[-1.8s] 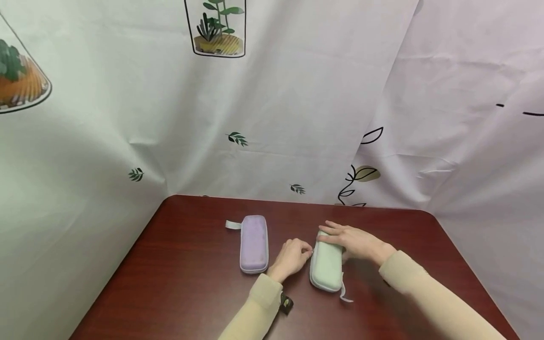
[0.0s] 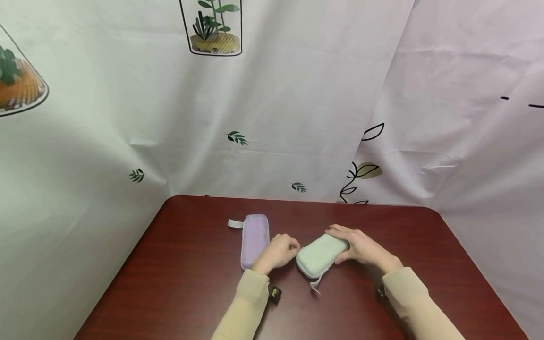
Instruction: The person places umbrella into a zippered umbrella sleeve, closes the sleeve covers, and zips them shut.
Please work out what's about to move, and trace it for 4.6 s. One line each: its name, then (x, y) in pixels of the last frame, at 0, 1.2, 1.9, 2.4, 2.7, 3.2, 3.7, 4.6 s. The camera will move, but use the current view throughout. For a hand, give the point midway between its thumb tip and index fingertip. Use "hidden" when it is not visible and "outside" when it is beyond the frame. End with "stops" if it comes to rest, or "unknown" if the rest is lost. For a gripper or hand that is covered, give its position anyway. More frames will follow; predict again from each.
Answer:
mint green zippered umbrella case: (321, 255) (321, 251) (320, 246) (320, 244) (320, 244) (320, 243) (320, 242) hidden

